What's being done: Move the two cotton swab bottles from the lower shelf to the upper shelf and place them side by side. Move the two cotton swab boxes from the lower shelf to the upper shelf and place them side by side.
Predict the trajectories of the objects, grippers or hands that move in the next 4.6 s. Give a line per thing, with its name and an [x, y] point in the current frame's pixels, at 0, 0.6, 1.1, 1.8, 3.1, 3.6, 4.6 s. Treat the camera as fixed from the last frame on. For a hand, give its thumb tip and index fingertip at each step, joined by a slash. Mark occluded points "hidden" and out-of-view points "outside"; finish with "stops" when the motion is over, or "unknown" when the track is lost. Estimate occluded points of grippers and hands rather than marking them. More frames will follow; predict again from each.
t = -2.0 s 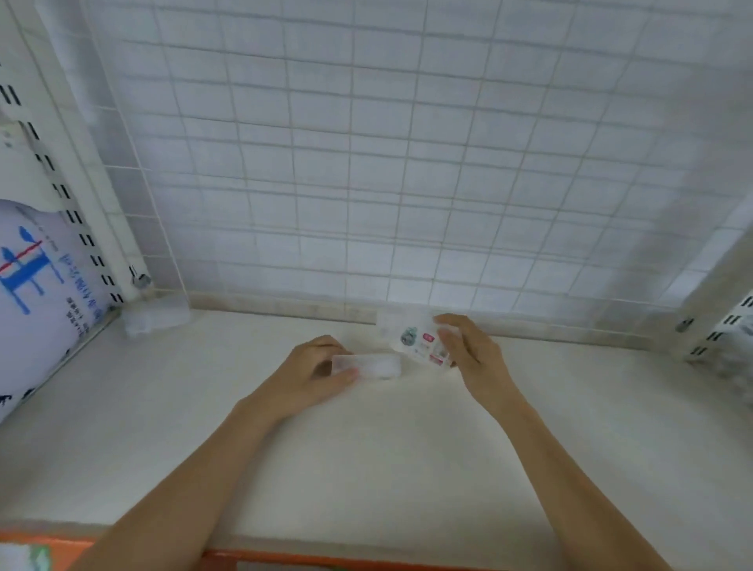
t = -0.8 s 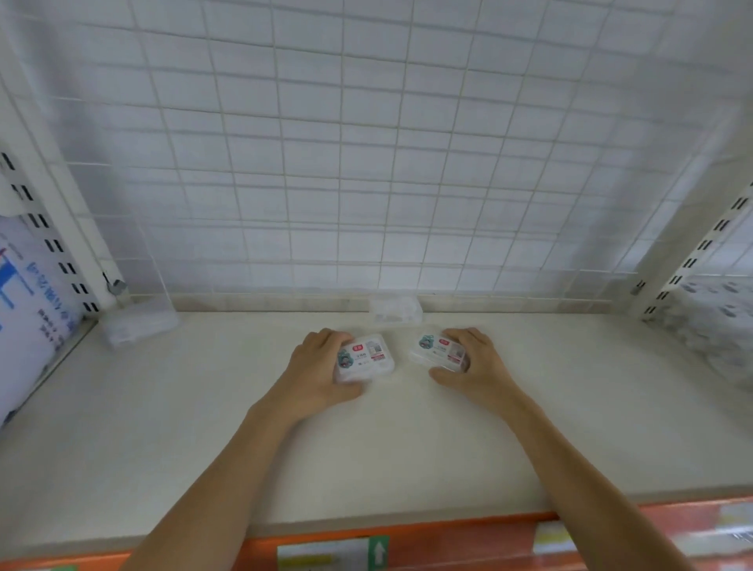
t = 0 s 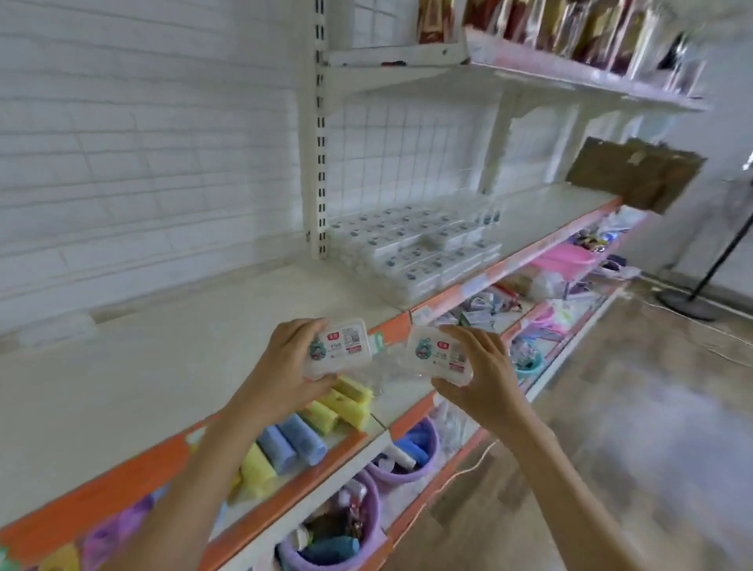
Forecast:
clear cotton swab box: [338, 346] [508, 341] [472, 241] [429, 234] [434, 234] hidden hidden
clear cotton swab box: [439, 354] [612, 376] [529, 253] [430, 241] hidden hidden hidden
left hand: [334, 377]/[325, 326] [500, 359]/[491, 314] [466, 259]/[455, 225] [427, 248]/[396, 233] [411, 264]/[403, 250] [393, 492]/[370, 485] outside
right hand: [436, 381]/[442, 326] [608, 401]/[615, 349] [531, 270]/[529, 234] [437, 249]/[419, 225] [453, 241]/[428, 241] [429, 414]/[390, 425] [7, 533]/outside

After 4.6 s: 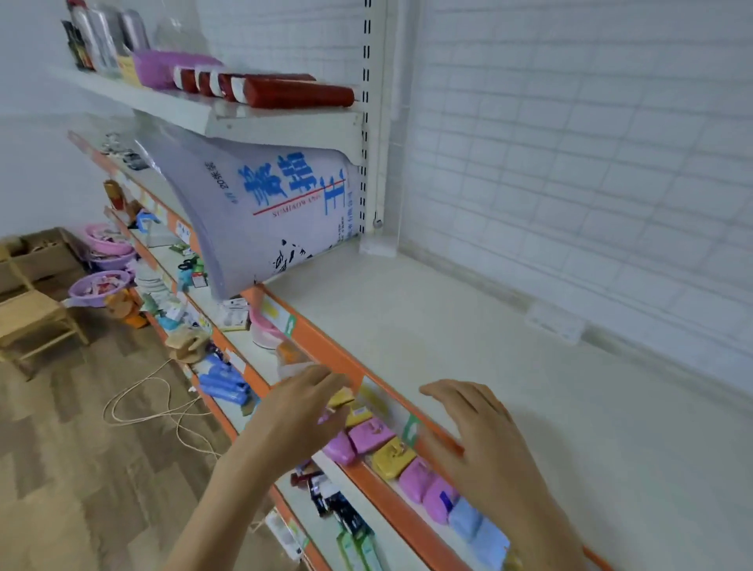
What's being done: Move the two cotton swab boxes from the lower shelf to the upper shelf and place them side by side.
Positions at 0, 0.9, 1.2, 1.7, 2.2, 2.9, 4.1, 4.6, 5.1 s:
clear cotton swab box: [379, 245] [390, 247] [415, 263] [416, 294] [407, 289] [406, 308] hidden hidden hidden
clear cotton swab box: [555, 321] [523, 311] [481, 309] [475, 327] [470, 321] [475, 333] hidden hidden hidden
left hand: [345, 415]/[352, 395] [385, 257]/[388, 239] [412, 256]/[411, 262] [424, 271]/[404, 284] [417, 279]/[421, 256] [382, 310]/[420, 298] unknown
right hand: [424, 426]/[417, 395] [513, 325]/[529, 311] [500, 288]/[492, 289] [496, 313]/[491, 322] [447, 328]/[478, 291] [450, 334]/[487, 310] unknown

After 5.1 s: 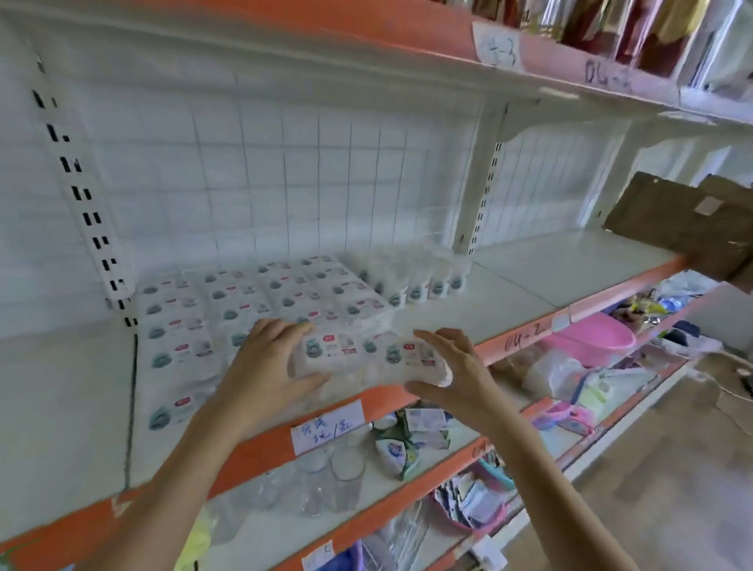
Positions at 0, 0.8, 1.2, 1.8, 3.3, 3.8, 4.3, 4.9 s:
clear cotton swab box: [414, 360] [369, 334] [368, 333] [370, 330] hidden hidden [345, 342] [345, 342]
left hand: [337, 376]/[314, 316] [339, 372]/[321, 336] [332, 376]/[318, 336] [339, 366]/[322, 334] [414, 266]/[403, 256] [407, 272]/[397, 263] [442, 250]/[430, 241] [449, 268]/[434, 255]
right hand: [406, 382]/[412, 326] [388, 359]/[383, 316] [387, 357]/[384, 313] [388, 346]/[384, 312] [431, 263]/[417, 255] [420, 273]/[409, 267] [453, 248]/[444, 245] [462, 261]/[453, 255]

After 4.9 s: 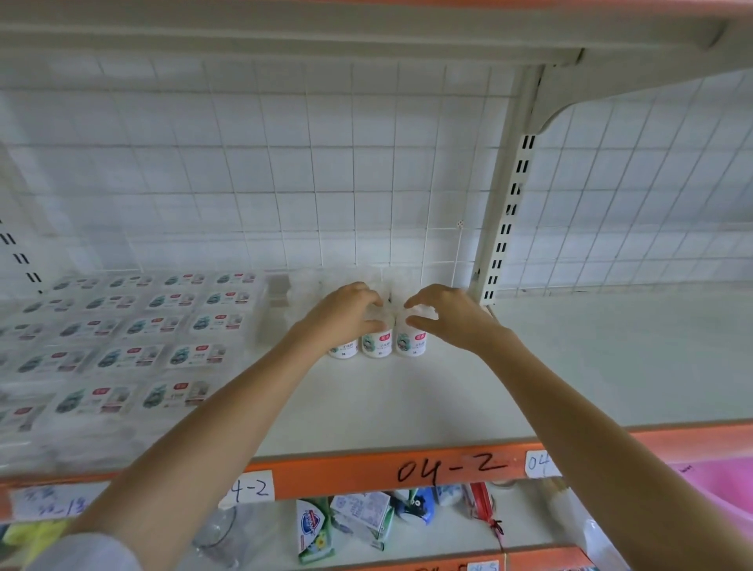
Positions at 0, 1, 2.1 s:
clear cotton swab box: [173, 397] [191, 394] [173, 397]
left hand: [388, 325]/[382, 300] [75, 436]/[85, 404] outside
right hand: [408, 319]/[405, 306] [174, 427]/[182, 394] [151, 393]/[174, 356]

